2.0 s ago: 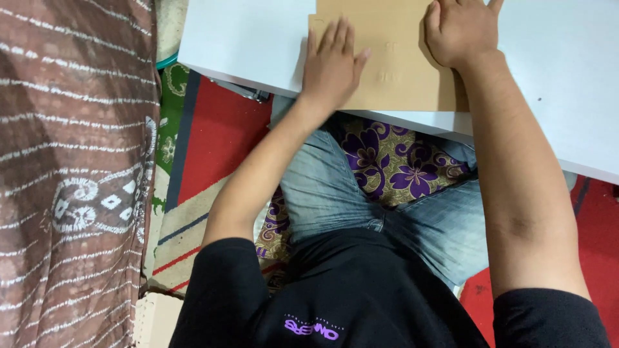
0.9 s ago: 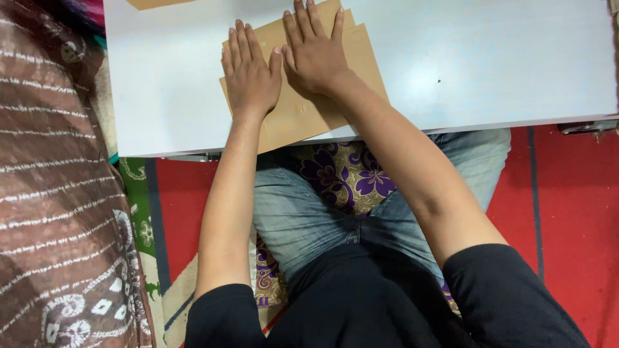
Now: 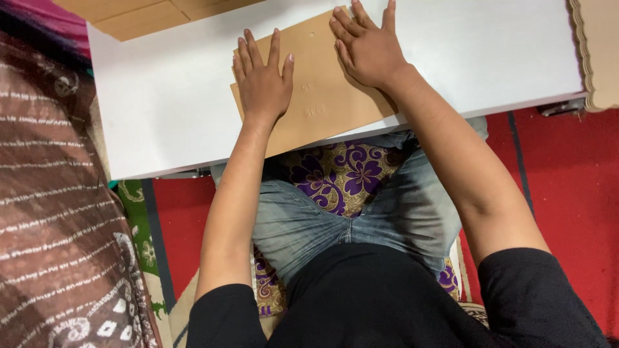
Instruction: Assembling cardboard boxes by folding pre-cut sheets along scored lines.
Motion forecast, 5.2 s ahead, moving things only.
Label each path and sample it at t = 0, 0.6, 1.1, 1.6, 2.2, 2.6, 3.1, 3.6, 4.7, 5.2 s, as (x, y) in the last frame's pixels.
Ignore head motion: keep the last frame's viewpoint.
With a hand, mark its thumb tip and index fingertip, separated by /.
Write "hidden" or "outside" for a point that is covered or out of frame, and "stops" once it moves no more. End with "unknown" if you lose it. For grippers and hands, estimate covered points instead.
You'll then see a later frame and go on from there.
flat folded cardboard box blank: (311, 83) (311, 84) (311, 85) (311, 86) (310, 86) (309, 86) (309, 86) (310, 87) (316, 91) (346, 99)
left hand: (290, 59)/(275, 32) (290, 57)/(274, 31) (290, 60)/(275, 32) (291, 60)/(276, 31) (292, 61)/(277, 33) (288, 60)/(277, 33) (280, 61)/(276, 33) (291, 61)/(275, 33) (281, 105)/(270, 79) (316, 138)/(305, 118)
right hand: (338, 45)/(330, 20) (364, 130)/(355, 106) (343, 95)/(341, 68) (322, 44)/(322, 15) (325, 46)/(320, 22) (322, 54)/(313, 41) (322, 53)/(314, 40) (314, 67)/(305, 55) (319, 68)/(308, 61) (354, 70)/(348, 57)

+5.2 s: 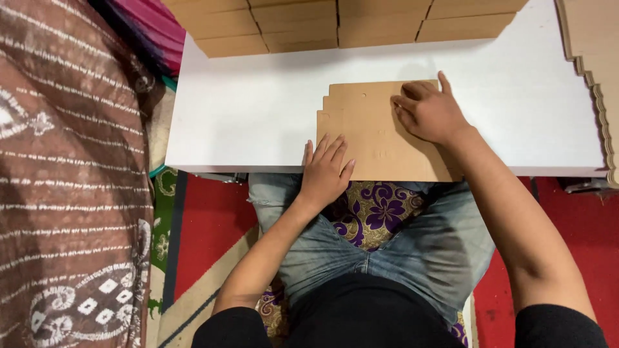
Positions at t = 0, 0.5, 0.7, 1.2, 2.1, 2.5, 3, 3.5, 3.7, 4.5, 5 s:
left hand: (355, 159)/(347, 141) (353, 120)/(348, 104) (350, 98)/(347, 82) (359, 161)/(349, 141) (362, 141)/(351, 121) (354, 99)/(349, 81) (367, 135)/(353, 114) (367, 192)/(352, 163) (364, 173)/(351, 150) (363, 113)/(356, 95) (366, 181)/(354, 161)
right hand: (397, 111)/(393, 100) (382, 104)/(359, 91) (382, 103)/(359, 90) (381, 101)/(360, 91) (381, 102)/(362, 88) (381, 102)/(363, 83) (383, 100)/(366, 78) (384, 102)/(367, 86) stops

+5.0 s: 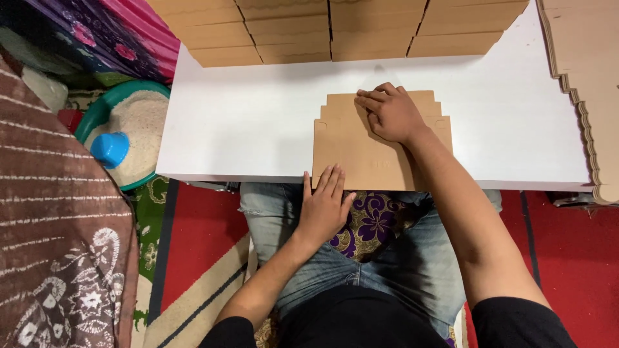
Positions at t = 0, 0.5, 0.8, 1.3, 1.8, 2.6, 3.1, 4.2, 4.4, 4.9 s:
left hand: (355, 193)/(344, 172) (348, 136)/(346, 118) (351, 118)/(347, 99) (356, 196)/(346, 177) (360, 177)/(348, 156) (359, 122)/(352, 100) (363, 191)/(348, 159) (355, 125)/(349, 107) (356, 111)/(351, 90) (357, 116)/(351, 88)
right hand: (374, 113)/(358, 102) (373, 113)/(357, 101) (372, 113)/(358, 101) (371, 112)/(357, 101) (372, 112)/(359, 102) (372, 112)/(359, 102) (374, 113)/(358, 101) (369, 116)/(360, 103) (363, 116)/(358, 101) (381, 118)/(380, 87)

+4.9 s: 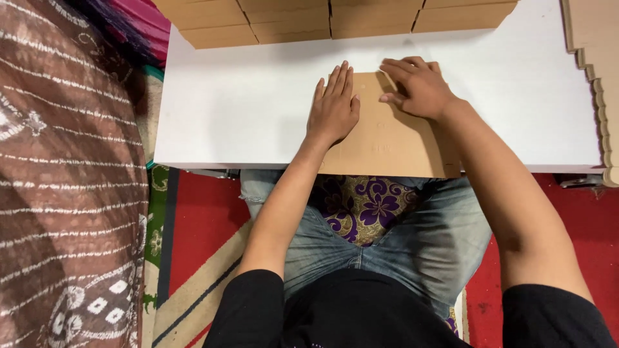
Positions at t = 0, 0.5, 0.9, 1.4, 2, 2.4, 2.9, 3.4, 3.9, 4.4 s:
flat folded cardboard box blank: (387, 124) (389, 122) (385, 122) (383, 123) (383, 123) (381, 121) (380, 119) (381, 120) (367, 118) (303, 120)
left hand: (356, 96)/(351, 66) (358, 96)/(352, 67) (417, 94)/(394, 68) (398, 97)/(380, 68) (335, 96)/(324, 70) (341, 94)/(322, 66) (337, 91)/(322, 63) (337, 90)/(325, 62) (321, 93)/(327, 62) (330, 72)/(330, 59)
right hand: (382, 97)/(381, 64) (427, 96)/(429, 69) (425, 93)/(426, 71) (426, 91)/(426, 71) (427, 89)/(428, 68) (404, 91)/(409, 66) (341, 91)/(342, 64) (426, 93)/(433, 55) (397, 88)/(413, 52) (326, 88)/(338, 55)

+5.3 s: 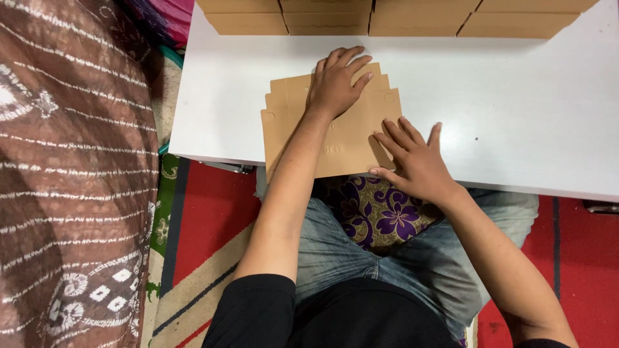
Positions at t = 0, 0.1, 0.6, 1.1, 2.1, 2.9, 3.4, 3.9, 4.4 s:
flat folded cardboard box blank: (334, 125) (334, 125) (336, 123) (337, 122) (337, 121) (333, 122) (339, 129) (410, 134) (415, 131)
left hand: (370, 74)/(370, 58) (370, 74)/(370, 59) (351, 70)/(353, 67) (354, 69)/(352, 67) (354, 69)/(353, 68) (353, 69)/(352, 68) (359, 76)/(361, 73) (369, 110)/(370, 92) (373, 114)/(367, 86)
right hand: (373, 173)/(375, 133) (374, 166)/(373, 134) (368, 108)/(372, 88) (365, 88)/(365, 75) (374, 147)/(374, 133) (369, 120)/(368, 102) (387, 177)/(391, 172) (444, 129)/(447, 118) (394, 91)/(380, 69)

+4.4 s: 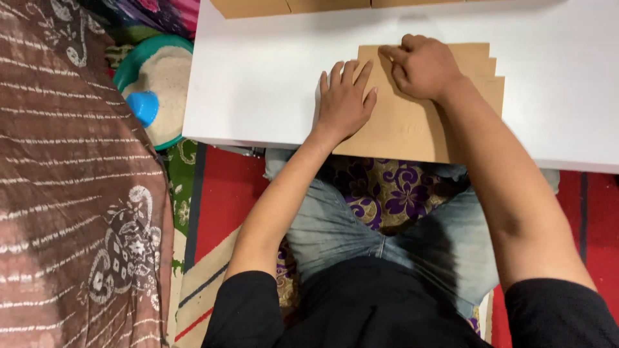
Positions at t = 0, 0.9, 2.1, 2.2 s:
left hand: (375, 88)/(369, 60) (368, 150)/(366, 131) (376, 84)/(368, 58) (373, 104)/(367, 80)
right hand: (398, 64)/(382, 41) (394, 66)/(376, 48) (390, 67)/(377, 53) (390, 67)/(379, 56)

